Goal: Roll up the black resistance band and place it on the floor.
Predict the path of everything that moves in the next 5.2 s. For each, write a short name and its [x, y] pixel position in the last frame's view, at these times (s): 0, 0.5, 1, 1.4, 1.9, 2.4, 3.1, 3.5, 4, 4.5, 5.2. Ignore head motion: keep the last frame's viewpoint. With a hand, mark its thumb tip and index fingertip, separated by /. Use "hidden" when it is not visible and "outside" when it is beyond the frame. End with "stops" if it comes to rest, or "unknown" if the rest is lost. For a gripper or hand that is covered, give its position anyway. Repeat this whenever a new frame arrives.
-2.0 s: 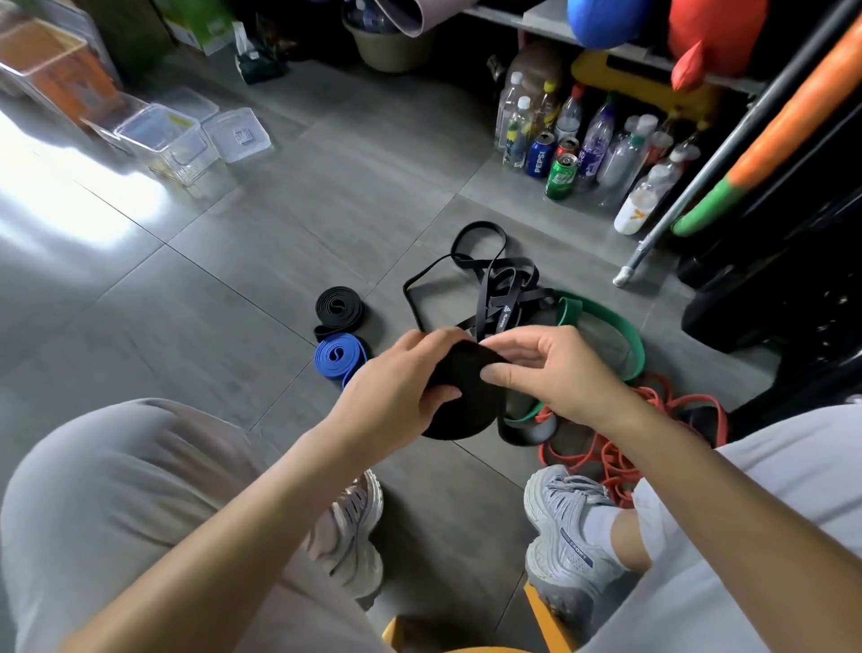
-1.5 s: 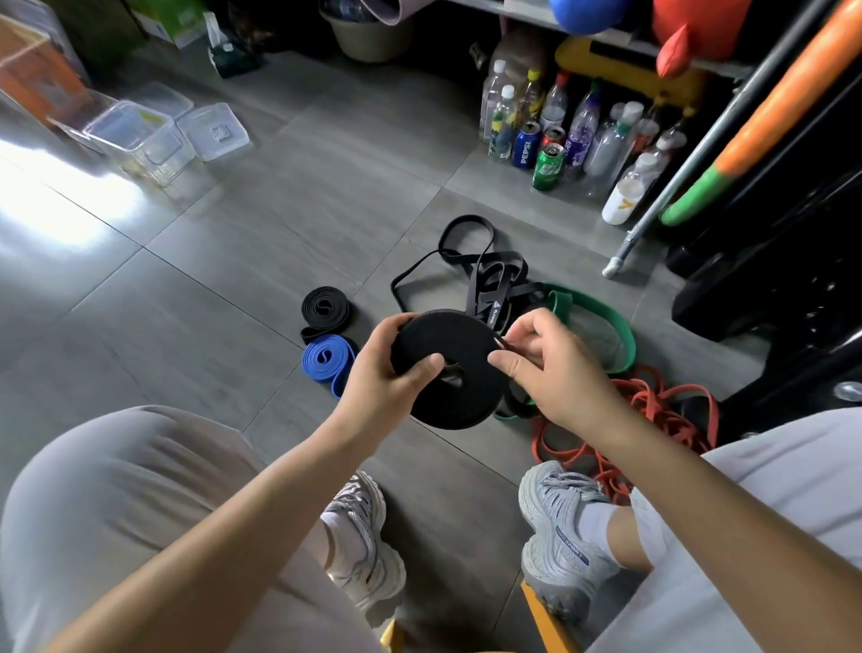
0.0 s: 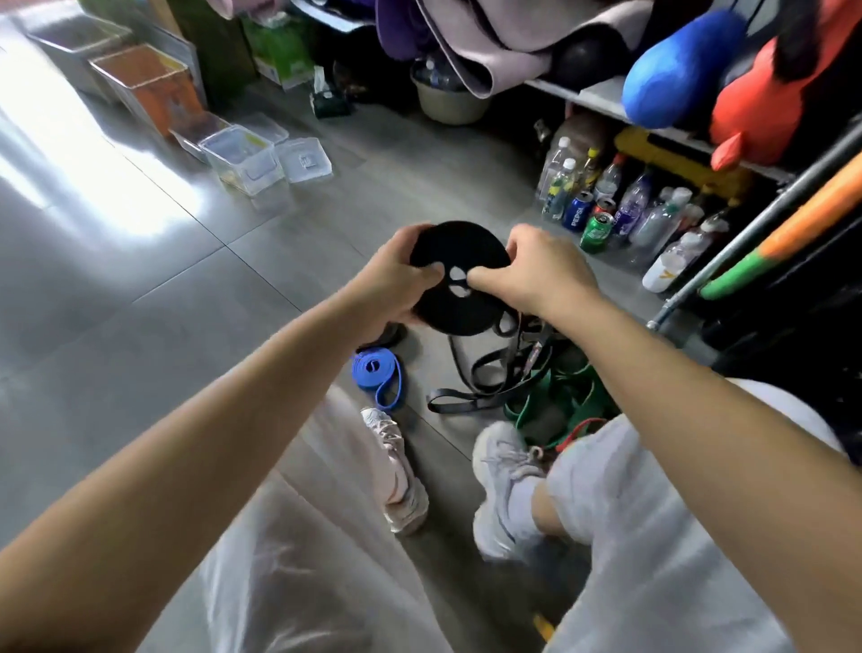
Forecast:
narrow black resistance band coil: [459, 277] [421, 285] [419, 341] [414, 340] [415, 341] [422, 347] stops
wide black resistance band: [485, 390] [485, 390] [485, 390] [485, 390] [482, 396] [524, 332] [751, 235] [672, 252] [616, 314] [636, 337] [661, 445]
left hand: [440, 264]/[438, 226] [409, 278]/[405, 269] [401, 344]/[398, 338] [400, 345]/[406, 338] [421, 347]/[416, 346] [520, 332]/[530, 311] [758, 215]/[755, 207] [645, 259]/[655, 247] [594, 327]/[603, 307] [622, 355]/[624, 346] [658, 452]/[667, 429]
right hand: [467, 268]/[509, 263] [421, 284]/[448, 280] [422, 341]/[440, 338] [421, 344]/[436, 343] [461, 371]/[468, 374] [529, 325]/[530, 325] [700, 282]/[718, 257] [661, 290]/[664, 260] [624, 323]/[609, 313] [637, 347]/[633, 329] [652, 469]/[659, 446]

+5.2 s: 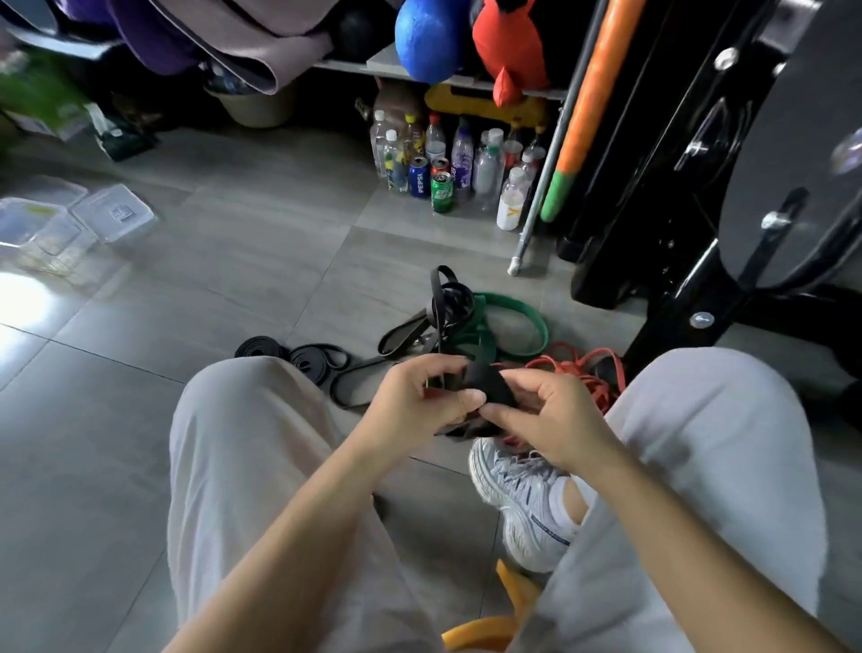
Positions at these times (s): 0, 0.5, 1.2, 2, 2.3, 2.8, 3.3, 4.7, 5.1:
wide black resistance band: [486, 386] [466, 449] [460, 452] [461, 504] [440, 481] [439, 465] [420, 454] [421, 442] [409, 369]
left hand: [483, 395]/[484, 371] [459, 462]/[464, 436] [464, 462]/[473, 434] [447, 510]/[454, 481] [436, 490]/[438, 458] [433, 470]/[434, 436] [401, 457]/[406, 426] [424, 449]/[427, 400] [398, 376]/[400, 347]
right hand: [484, 412]/[476, 391] [463, 474]/[462, 443] [464, 476]/[460, 439] [465, 528]/[453, 494] [442, 500]/[433, 459] [446, 482]/[437, 449] [441, 467]/[421, 432] [424, 450]/[419, 433] [434, 432]/[431, 402]

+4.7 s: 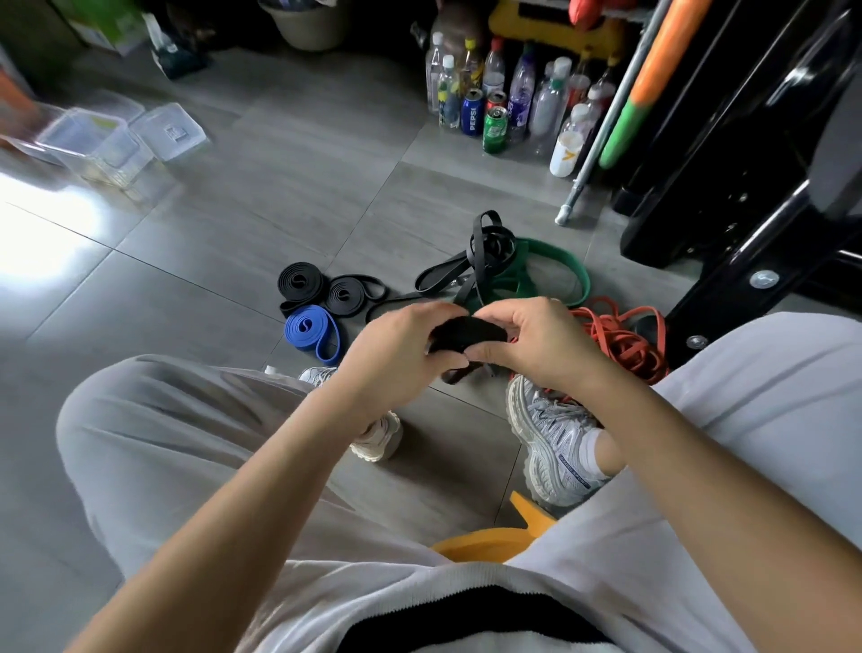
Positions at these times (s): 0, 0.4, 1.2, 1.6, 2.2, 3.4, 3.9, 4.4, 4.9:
wide black resistance band: [466, 335] [462, 263] [402, 192] [375, 214] [448, 233] [357, 86] [474, 63] [444, 53] [366, 62]
thin black resistance band: [485, 250] [485, 250] [485, 250] [485, 250] [485, 250] [485, 250] [535, 140] outside [479, 264]
left hand: [464, 352]/[471, 307] [448, 274]/[454, 243] [404, 192]/[404, 169] [381, 217]/[375, 198] [445, 237]/[448, 218] [376, 44]/[389, 42] [475, 49]/[472, 38] [444, 69]/[441, 66] [368, 46]/[368, 47]
right hand: [464, 353]/[461, 336] [474, 342]/[473, 314] [509, 13]/[500, 34] [529, 87]/[524, 84] [455, 311]/[469, 231] [468, 359]/[473, 346] [542, 176]/[549, 188] outside [493, 317]/[498, 286]

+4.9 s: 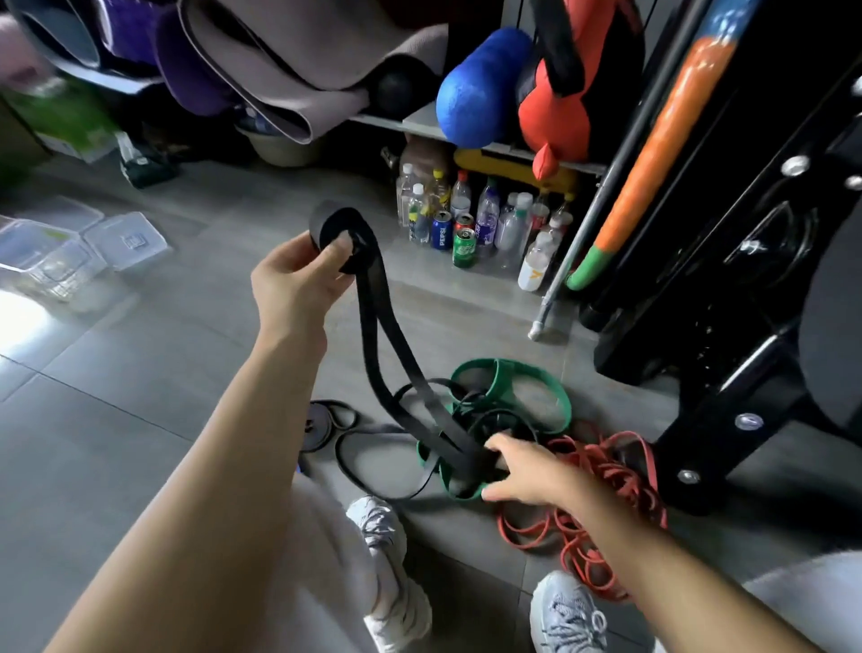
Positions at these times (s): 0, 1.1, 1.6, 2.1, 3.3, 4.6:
wide black resistance band: [345, 242] [393, 285] [387, 304] [378, 306] [384, 299] [446, 365]
thin black resistance band: [465, 424] [465, 446] [461, 450] [457, 409] [467, 224] [438, 459]
left hand: [349, 242]/[349, 241] [409, 299]/[398, 282] [403, 314]/[394, 293] [384, 314]/[388, 298] [385, 296]/[383, 280] [442, 381]/[440, 346]
right hand: [485, 495]/[487, 447] [464, 489]/[476, 475] [455, 496]/[476, 459] [447, 427]/[456, 435] [502, 121]/[484, 143] [463, 404]/[457, 350]

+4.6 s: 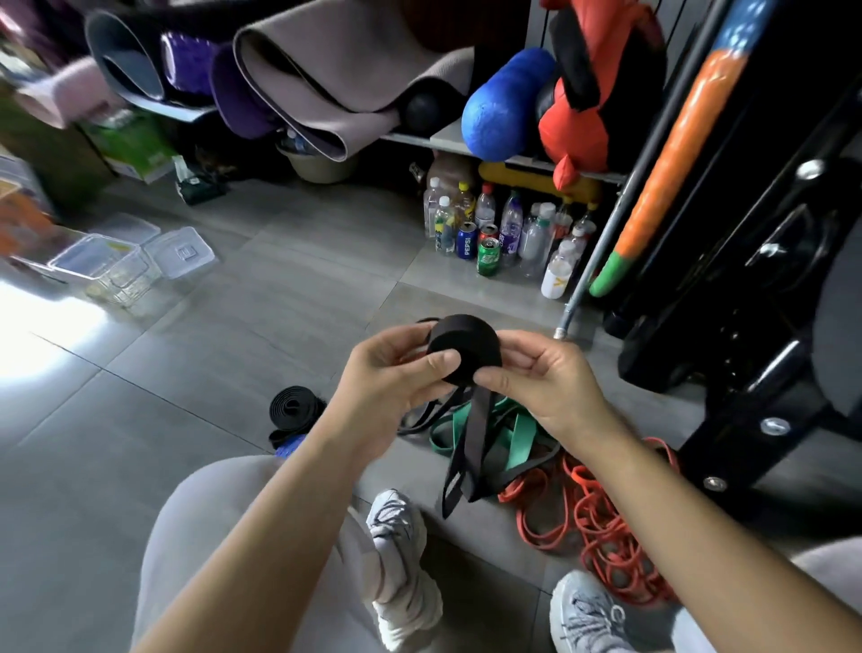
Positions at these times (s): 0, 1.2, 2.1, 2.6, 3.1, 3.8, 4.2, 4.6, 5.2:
wide black resistance band: [463, 349] [505, 454] [496, 423] [502, 444] [492, 415] [498, 444] [461, 391] [462, 430] [463, 411]
left hand: [459, 361]/[459, 333] [499, 472]/[501, 389] [494, 446]/[492, 404] [491, 447]/[517, 397] [471, 436]/[469, 389] [464, 445]/[504, 399] [449, 407]/[441, 347] [441, 439]/[474, 382] [455, 429]/[449, 374]
right hand: [478, 384]/[473, 337] [516, 479]/[504, 439] [519, 462]/[508, 411] [523, 474]/[508, 429] [521, 445]/[522, 396] [491, 460]/[491, 415] [483, 432]/[477, 378] [471, 447]/[462, 410] [485, 438]/[482, 398]

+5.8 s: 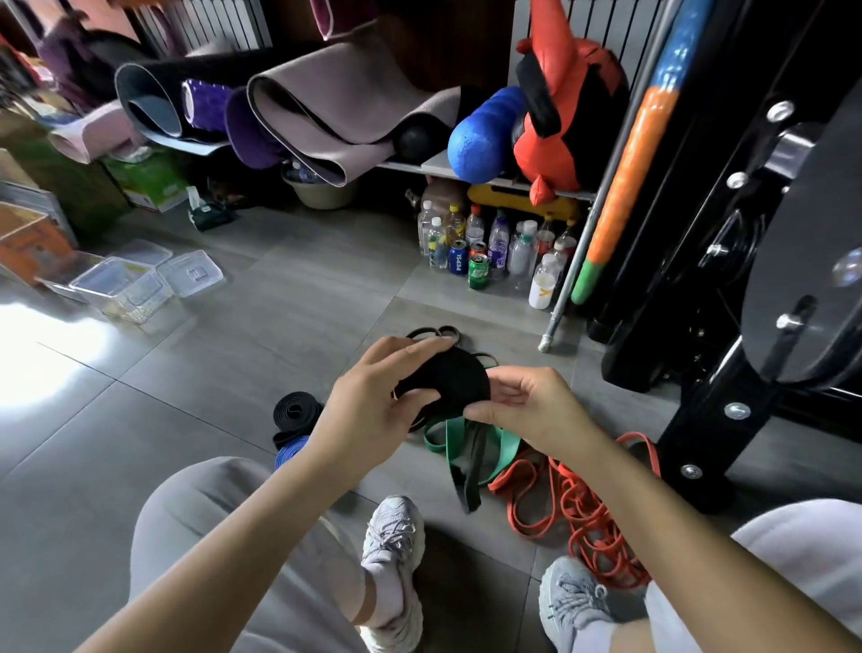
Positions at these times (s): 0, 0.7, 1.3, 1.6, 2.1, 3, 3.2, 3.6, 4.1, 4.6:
wide black resistance band: [444, 384] [456, 405] [442, 369] [444, 367] [468, 400] [467, 370] [471, 374] [485, 397] [459, 374] [475, 402]
left hand: [430, 389]/[445, 331] [441, 405]/[476, 359] [432, 375]/[429, 329] [433, 376]/[416, 340] [445, 410]/[490, 362] [455, 382]/[431, 350] [464, 389]/[438, 344] [459, 398]/[496, 350] [447, 382]/[433, 337] [452, 399]/[488, 345]
right hand: [465, 418]/[458, 382] [459, 409]/[453, 379] [474, 416]/[472, 374] [473, 405]/[475, 372] [469, 415]/[462, 385] [496, 395]/[497, 362] [496, 394]/[499, 362] [477, 403]/[482, 368] [489, 394]/[487, 359] [475, 399]/[473, 360]

